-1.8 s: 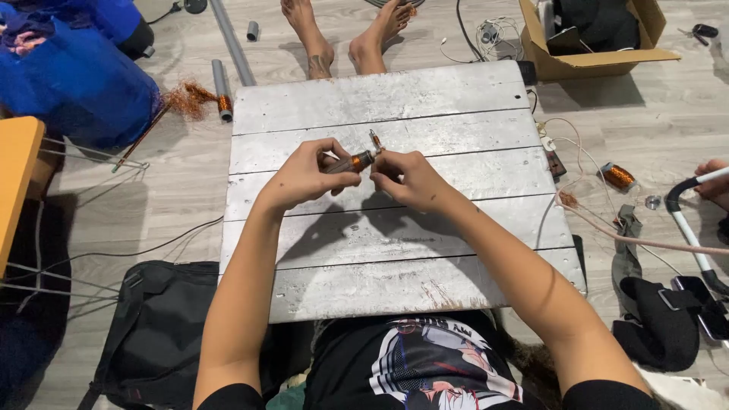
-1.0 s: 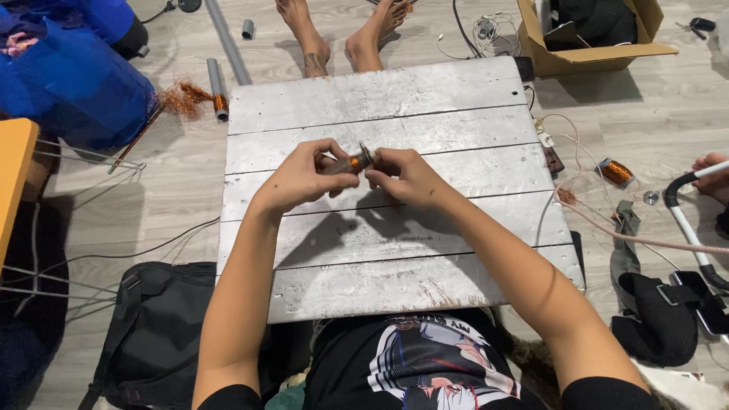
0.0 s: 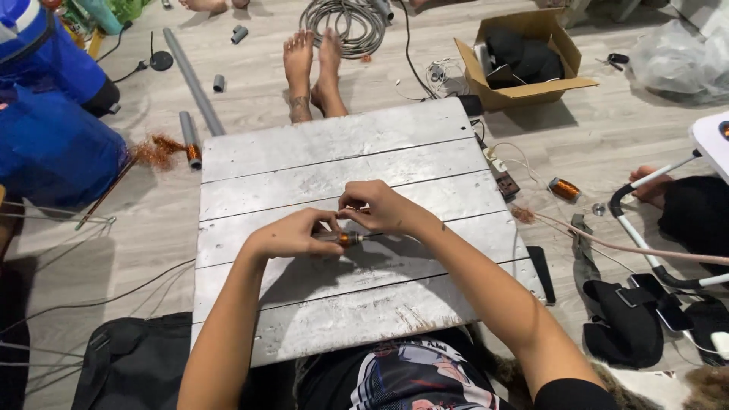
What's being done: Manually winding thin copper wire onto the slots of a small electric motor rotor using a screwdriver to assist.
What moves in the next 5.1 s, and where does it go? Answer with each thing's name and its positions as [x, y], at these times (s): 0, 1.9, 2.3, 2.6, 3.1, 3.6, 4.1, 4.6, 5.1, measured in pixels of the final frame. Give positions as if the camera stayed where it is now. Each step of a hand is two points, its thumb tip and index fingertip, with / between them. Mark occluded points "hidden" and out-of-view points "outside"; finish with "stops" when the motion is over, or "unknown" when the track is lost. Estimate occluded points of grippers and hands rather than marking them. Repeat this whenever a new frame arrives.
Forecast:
dark screwdriver handle with copper winding: [338, 238] [318, 266] [304, 229] [273, 178] [231, 171] [212, 174] [123, 192] [112, 210] [118, 206]
thin rod wrapped in copper wire: [331, 190] [331, 190] [331, 190] [333, 232] [324, 197] [371, 164] [392, 157] [408, 150] [388, 141]
left hand: [339, 253]/[335, 242] [329, 267]/[317, 258] [322, 230]/[310, 219] [282, 176]/[286, 177] [226, 164]/[238, 162] [207, 163]/[218, 160] [112, 183]/[125, 178] [88, 206]/[103, 198] [104, 201]/[116, 197]

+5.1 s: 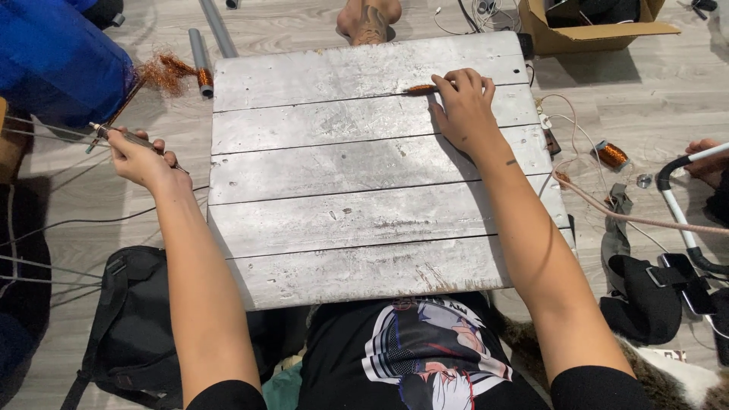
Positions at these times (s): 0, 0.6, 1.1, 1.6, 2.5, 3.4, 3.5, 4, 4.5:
dark screwdriver handle with copper winding: [128, 139] [133, 140] [175, 105] [348, 145] [364, 181] [365, 199] [367, 186] [348, 170] [351, 157]
thin rod wrapped in copper wire: [431, 89] [455, 86] [439, 109] [454, 105] stops
left hand: [112, 132]/[124, 129] [115, 132]/[128, 129] [178, 93]/[188, 97] [365, 153]/[359, 139] [369, 197]/[356, 163] [372, 216]/[370, 209] [373, 209]/[367, 205] [360, 192]/[356, 187] [365, 179]/[359, 179]
right hand: [435, 107]/[434, 83] [462, 89]/[469, 98] [448, 108]/[446, 106] [373, 167]/[370, 156] [380, 161]/[379, 160] [377, 167]/[379, 168] [377, 165]/[378, 164] [371, 171]/[373, 173] [370, 173]/[377, 173]

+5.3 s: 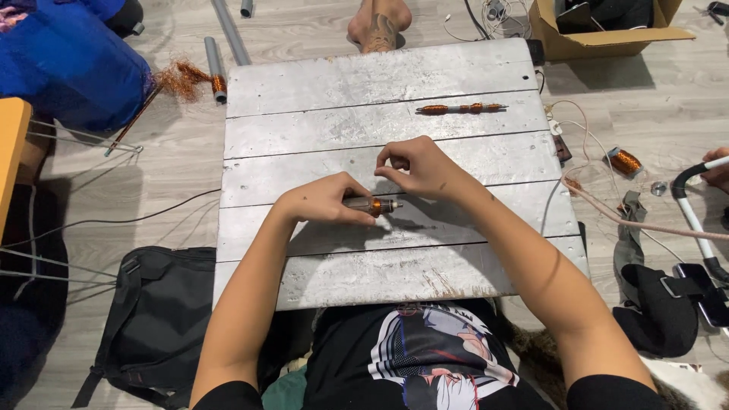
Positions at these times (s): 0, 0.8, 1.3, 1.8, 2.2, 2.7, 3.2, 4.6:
dark screwdriver handle with copper winding: [367, 205] [355, 193] [353, 160] [361, 209] [353, 169] [345, 165] [355, 200] [353, 175]
left hand: [370, 220]/[370, 214] [358, 211]/[361, 205] [364, 176]/[359, 182] [363, 224]/[362, 222] [363, 187]/[360, 191] [345, 160]/[345, 178] [352, 205]/[362, 214] [356, 177]/[358, 192]
right hand: [382, 171]/[384, 169] [370, 177]/[373, 176] [370, 179]/[373, 182] [370, 174]/[372, 171] [366, 178]/[368, 176] [371, 177]/[373, 179] [367, 178]/[370, 179] [374, 182]/[380, 184]

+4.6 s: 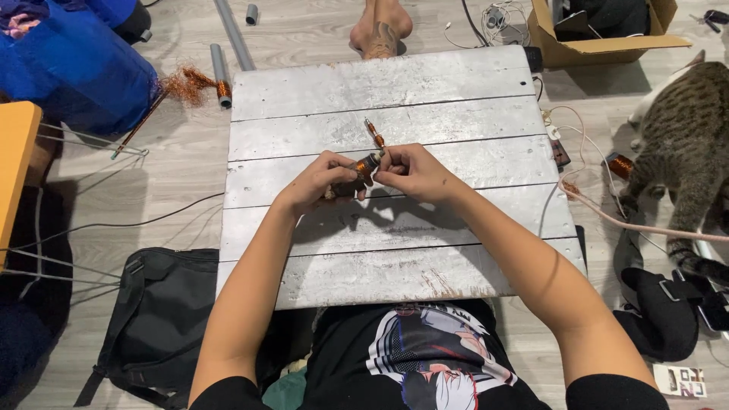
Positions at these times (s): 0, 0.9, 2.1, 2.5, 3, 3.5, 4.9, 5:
dark screwdriver handle with copper winding: [355, 172] [359, 173] [327, 131] [316, 131] [299, 129] [242, 124] [216, 131] [259, 127]
thin rod wrapped in copper wire: [379, 142] [379, 142] [369, 165] [385, 167] [384, 157] [415, 131] [468, 107] [453, 117]
left hand: [358, 174]/[360, 188] [370, 186]/[370, 188] [335, 131]/[344, 135] [317, 125]/[329, 129] [296, 122]/[308, 124] [234, 110]/[244, 110] [217, 115]/[226, 119] [261, 117]/[268, 121]
right hand: [375, 179]/[381, 182] [376, 173]/[380, 172] [381, 162]/[378, 152] [391, 152]/[382, 139] [382, 160]/[384, 150] [419, 130]/[418, 129] [474, 108]/[473, 108] [461, 115]/[459, 115]

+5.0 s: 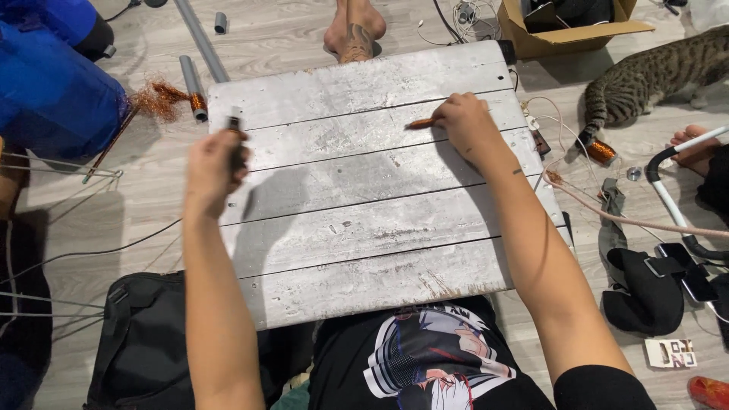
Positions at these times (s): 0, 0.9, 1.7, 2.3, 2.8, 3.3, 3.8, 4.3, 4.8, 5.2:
dark screwdriver handle with copper winding: [233, 145] [342, 146] [356, 162] [359, 187] [357, 169] [351, 178] [357, 188] [347, 169] [356, 188] [343, 156]
left hand: [235, 134]/[242, 138] [353, 152]/[349, 162] [361, 173]/[362, 185] [355, 193]/[360, 204] [364, 179]/[361, 194] [349, 184]/[348, 198] [367, 192]/[358, 209] [349, 175]/[346, 191] [366, 199]/[351, 212] [354, 161]/[345, 181]
right hand: [437, 118]/[436, 118] [371, 162]/[376, 160] [374, 170]/[376, 169] [374, 181]/[374, 179] [372, 175]/[375, 173] [373, 174]/[372, 179] [369, 182]/[371, 181] [365, 182]/[366, 182] [367, 185]/[367, 183] [364, 175]/[368, 173]

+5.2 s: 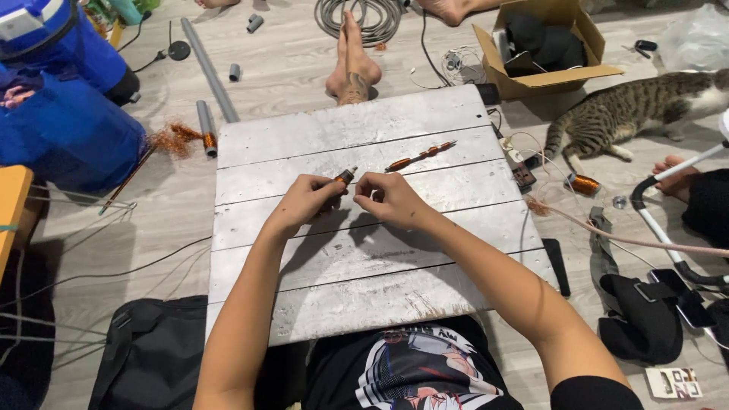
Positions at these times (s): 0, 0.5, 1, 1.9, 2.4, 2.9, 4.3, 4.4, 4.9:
dark screwdriver handle with copper winding: [337, 183] [349, 230] [336, 193] [347, 206] [337, 205] [337, 196] [343, 216] [345, 218] [332, 197]
left hand: [347, 187]/[339, 205] [358, 235]/[338, 249] [341, 205]/[333, 216] [349, 210]/[345, 223] [331, 210]/[335, 224] [337, 202]/[334, 217] [338, 220]/[336, 231] [342, 221]/[336, 234] [330, 203]/[337, 215]
right hand: [356, 200]/[359, 198] [355, 217]/[359, 217] [352, 205]/[355, 204] [355, 206]/[356, 205] [353, 202]/[355, 203] [352, 205]/[353, 205] [348, 191]/[349, 190] [347, 189]/[348, 189] [351, 195]/[353, 196]

